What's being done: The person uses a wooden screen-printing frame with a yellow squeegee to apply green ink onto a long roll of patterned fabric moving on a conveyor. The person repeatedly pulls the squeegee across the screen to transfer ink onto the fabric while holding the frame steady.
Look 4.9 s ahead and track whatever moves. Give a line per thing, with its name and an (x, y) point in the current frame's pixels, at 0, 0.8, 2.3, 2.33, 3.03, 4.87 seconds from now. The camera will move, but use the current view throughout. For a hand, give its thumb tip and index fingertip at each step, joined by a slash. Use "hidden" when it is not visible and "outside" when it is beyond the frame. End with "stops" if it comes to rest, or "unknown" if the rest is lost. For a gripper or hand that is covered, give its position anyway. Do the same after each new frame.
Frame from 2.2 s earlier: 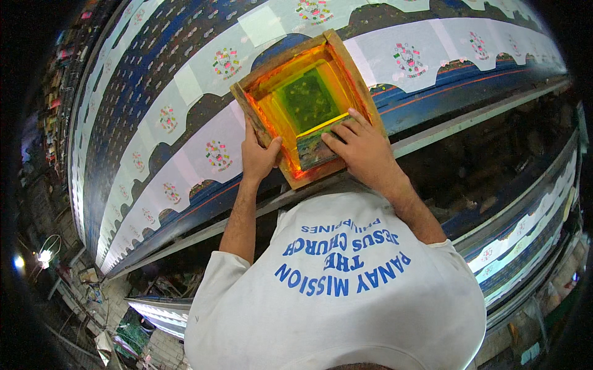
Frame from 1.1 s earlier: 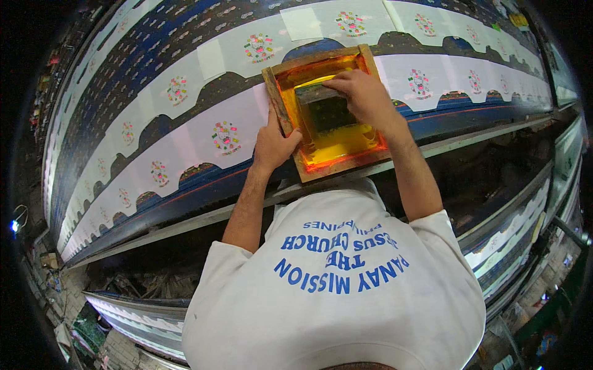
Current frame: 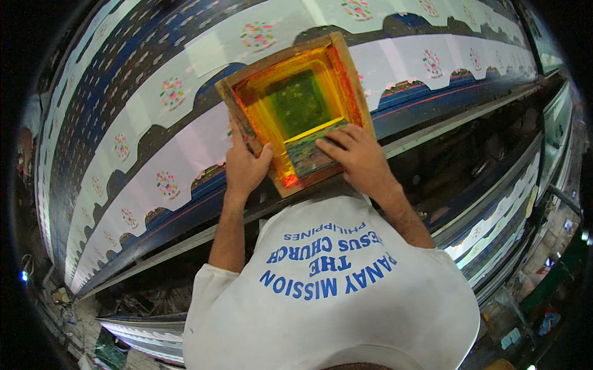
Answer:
wooden screen-printing frame: (296, 113) (338, 96) (349, 102) (349, 103) (351, 98) (412, 76)
squeegee with yellow blade: (318, 149) (369, 138) (347, 111) (351, 119) (347, 59) (440, 98)
left hand: (267, 144)/(230, 111) (308, 123)/(277, 90) (312, 112)/(288, 91) (312, 112)/(288, 92) (313, 108)/(293, 87) (394, 92)/(369, 61)
right hand: (344, 165)/(318, 141) (386, 148)/(371, 133) (376, 112)/(350, 100) (378, 121)/(354, 109) (375, 66)/(353, 50) (454, 105)/(444, 92)

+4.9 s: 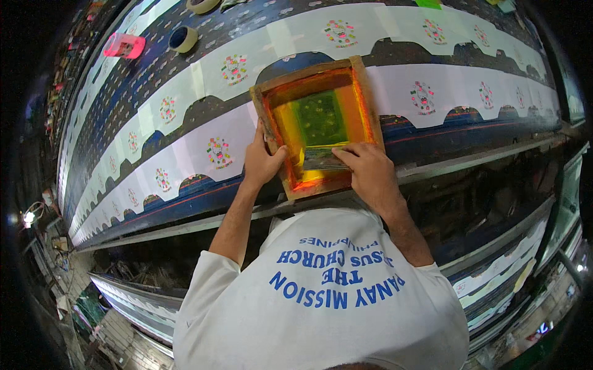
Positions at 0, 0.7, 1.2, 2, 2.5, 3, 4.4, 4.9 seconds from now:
wooden screen-printing frame: (318, 126) (327, 124) (330, 121) (328, 125) (328, 126) (327, 123) (411, 104) (416, 106)
squeegee with yellow blade: (328, 157) (326, 146) (342, 166) (314, 89) (337, 158) (336, 157) (416, 106) (411, 79)
left hand: (282, 148)/(260, 117) (296, 140)/(265, 107) (297, 141)/(268, 107) (299, 139)/(270, 107) (298, 141)/(268, 109) (292, 141)/(263, 108) (381, 118)/(358, 79) (387, 117)/(359, 79)
right hand: (355, 166)/(336, 149) (353, 156)/(337, 139) (371, 178)/(346, 158) (342, 91)/(319, 79) (363, 165)/(342, 147) (364, 165)/(344, 147) (431, 116)/(419, 101) (432, 82)/(416, 69)

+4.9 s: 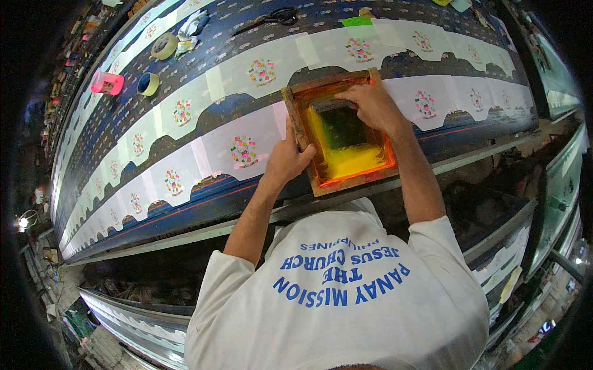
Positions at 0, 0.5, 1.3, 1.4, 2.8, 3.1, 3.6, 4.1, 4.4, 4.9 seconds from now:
wooden screen-printing frame: (342, 131) (343, 129) (418, 112) (411, 113) (418, 115) (417, 112) (468, 103) (459, 105) (462, 105) (467, 107)
squeegee with yellow blade: (334, 105) (349, 158) (429, 141) (429, 138) (428, 132) (427, 138) (476, 127) (482, 124) (480, 117) (466, 87)
left hand: (311, 147)/(284, 114) (310, 148)/(283, 117) (388, 127)/(368, 96) (390, 126)/(371, 95) (397, 126)/(371, 93) (392, 124)/(373, 91) (450, 114)/(433, 84) (450, 115)/(435, 87) (450, 114)/(434, 86) (455, 115)/(434, 87)
right hand: (356, 105)/(338, 94) (371, 168)/(354, 150) (438, 149)/(431, 134) (438, 147)/(430, 133) (446, 140)/(432, 126) (442, 148)/(431, 131) (484, 136)/(479, 123) (488, 129)/(482, 119) (490, 123)/(482, 112) (478, 93)/(469, 81)

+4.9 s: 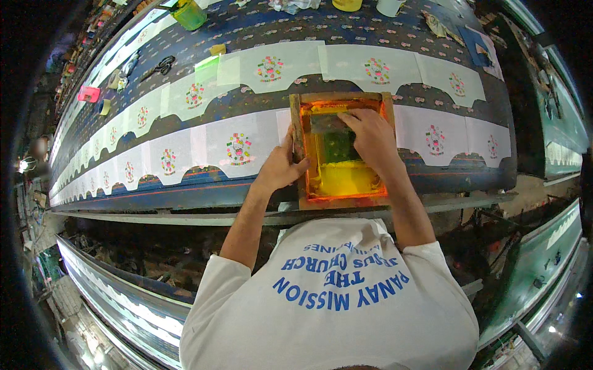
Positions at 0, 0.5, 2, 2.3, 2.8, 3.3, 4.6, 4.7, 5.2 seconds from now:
wooden screen-printing frame: (344, 150) (344, 150) (338, 148) (340, 150) (344, 151) (346, 152) (422, 149) stops
squeegee with yellow blade: (334, 122) (338, 171) (341, 166) (332, 177) (341, 136) (349, 179) (431, 179) stops
left hand: (308, 161)/(291, 123) (303, 147)/(291, 128) (300, 148)/(286, 130) (300, 146)/(284, 127) (302, 147)/(290, 127) (310, 153)/(291, 133) (397, 158)/(383, 123) (398, 157)/(385, 123) (395, 157)/(385, 127)
right hand: (361, 131)/(344, 113) (357, 176)/(341, 163) (360, 186)/(352, 164) (348, 192)/(339, 171) (368, 144)/(350, 129) (373, 192)/(355, 172) (443, 192)/(434, 172) (445, 190)/(437, 170) (442, 187)/(438, 168)

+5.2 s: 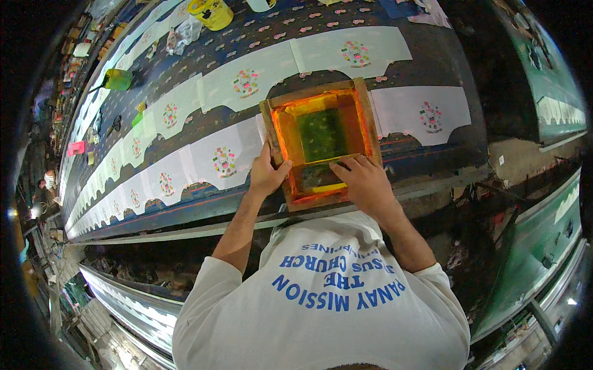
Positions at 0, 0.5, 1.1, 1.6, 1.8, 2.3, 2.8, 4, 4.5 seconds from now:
wooden screen-printing frame: (322, 143) (327, 146) (326, 148) (327, 142) (360, 131) (420, 126) (417, 125) (419, 126) (421, 113)
squeegee with yellow blade: (329, 173) (324, 144) (327, 146) (335, 175) (368, 166) (431, 157) (435, 160) (434, 150) (440, 159)
left hand: (288, 162)/(274, 134) (295, 162)/(271, 130) (297, 162)/(269, 131) (294, 161)/(271, 128) (327, 152)/(303, 117) (396, 139)/(378, 106) (391, 139)/(374, 105) (394, 143)/(374, 119) (398, 134)/(367, 103)
right hand: (347, 184)/(334, 164) (351, 150)/(330, 135) (354, 148)/(332, 133) (353, 188)/(339, 165) (387, 180)/(374, 158) (441, 168)/(434, 148) (447, 171)/(438, 153) (449, 156)/(439, 139) (452, 178)/(447, 140)

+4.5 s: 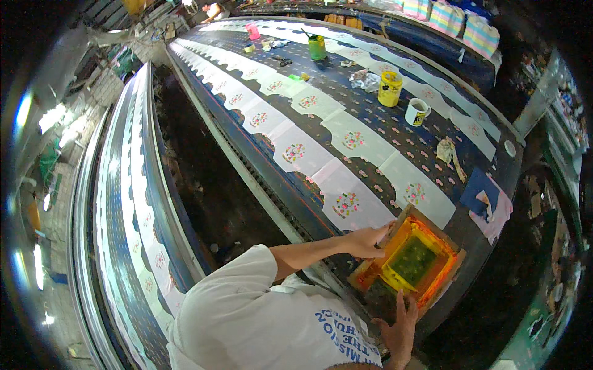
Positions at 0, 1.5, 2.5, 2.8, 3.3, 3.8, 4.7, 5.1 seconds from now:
wooden screen-printing frame: (408, 264) (186, 210) (201, 184) (188, 199) (182, 286) (230, 368) (223, 339) (223, 337)
squeegee with yellow blade: (385, 298) (205, 232) (220, 203) (209, 215) (208, 294) (250, 361) (238, 327) (237, 326)
left hand: (380, 256)/(387, 224) (176, 235)/(156, 224) (184, 206)/(169, 198) (179, 225)/(163, 219) (188, 318)/(172, 318) outside (241, 356)/(236, 366) (243, 353)/(236, 362)
right hand: (377, 318)/(403, 292) (216, 203)/(224, 193) unknown

